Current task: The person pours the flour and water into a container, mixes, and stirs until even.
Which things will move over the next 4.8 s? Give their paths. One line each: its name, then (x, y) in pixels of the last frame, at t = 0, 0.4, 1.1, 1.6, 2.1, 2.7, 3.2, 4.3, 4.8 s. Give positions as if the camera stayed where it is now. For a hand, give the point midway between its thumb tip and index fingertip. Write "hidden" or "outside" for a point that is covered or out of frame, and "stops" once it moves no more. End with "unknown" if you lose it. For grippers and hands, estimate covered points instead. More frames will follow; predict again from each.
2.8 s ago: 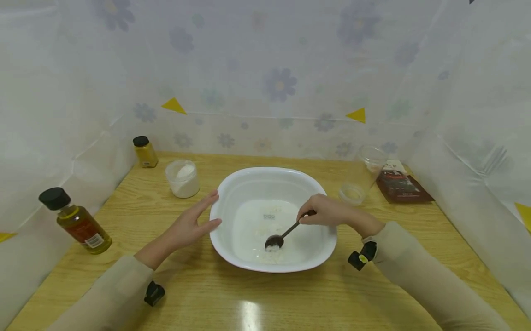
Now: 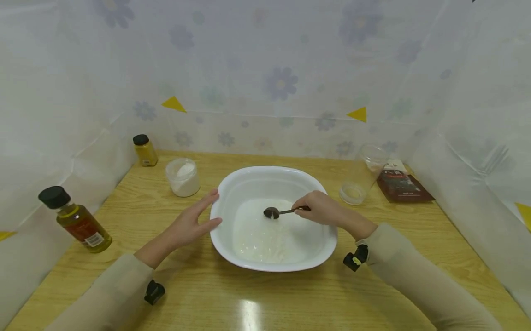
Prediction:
dark brown spoon: (286, 211) (271, 243) (287, 236) (302, 214) (296, 240) (282, 237) (292, 212) (282, 233) (301, 221)
right hand: (294, 216) (284, 235) (299, 231) (311, 215) (307, 232) (295, 232) (300, 216) (294, 225) (310, 218)

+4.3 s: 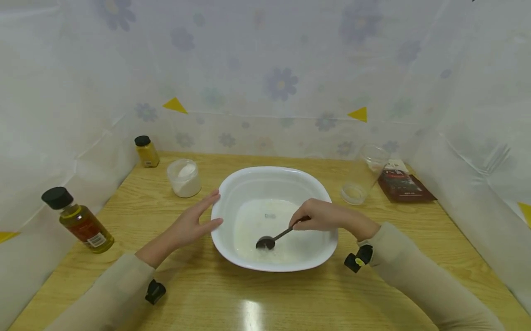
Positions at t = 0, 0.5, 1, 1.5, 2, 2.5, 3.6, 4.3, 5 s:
dark brown spoon: (282, 234) (301, 221) (291, 224) (296, 237) (294, 232) (307, 218) (312, 219) (290, 224) (268, 221)
right hand: (294, 225) (311, 218) (302, 221) (306, 230) (306, 223) (317, 212) (321, 212) (300, 216) (280, 213)

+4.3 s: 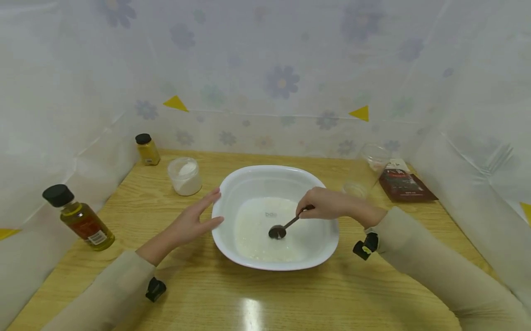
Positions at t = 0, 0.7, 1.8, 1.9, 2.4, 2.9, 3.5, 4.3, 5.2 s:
dark brown spoon: (290, 222) (268, 220) (259, 203) (256, 215) (282, 210) (280, 221) (272, 240) (297, 215) (316, 217)
right hand: (301, 215) (281, 212) (269, 202) (267, 210) (289, 209) (290, 218) (285, 229) (309, 210) (324, 210)

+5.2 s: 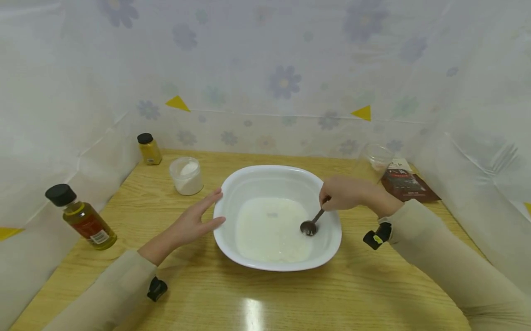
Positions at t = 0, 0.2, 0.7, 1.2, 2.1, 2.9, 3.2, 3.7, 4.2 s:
dark brown spoon: (317, 217) (305, 237) (286, 219) (298, 211) (306, 206) (305, 225) (303, 224) (305, 236) (304, 231)
right hand: (325, 210) (313, 226) (298, 218) (307, 215) (317, 204) (316, 218) (316, 215) (314, 222) (315, 221)

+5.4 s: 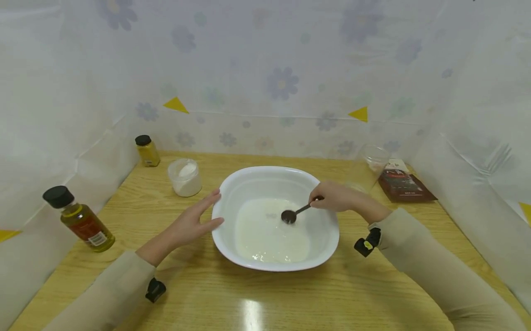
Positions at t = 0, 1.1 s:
dark brown spoon: (302, 209) (282, 201)
right hand: (312, 209) (294, 198)

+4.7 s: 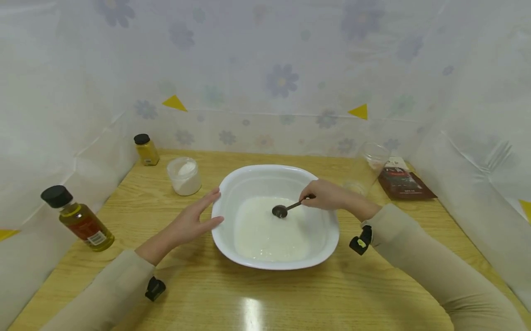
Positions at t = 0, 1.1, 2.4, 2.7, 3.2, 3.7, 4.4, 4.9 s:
dark brown spoon: (293, 206) (285, 227) (288, 212) (291, 229) (296, 228) (300, 207) (290, 229) (295, 195)
right hand: (302, 208) (298, 223) (299, 212) (302, 220) (308, 221) (311, 208) (304, 220) (306, 195)

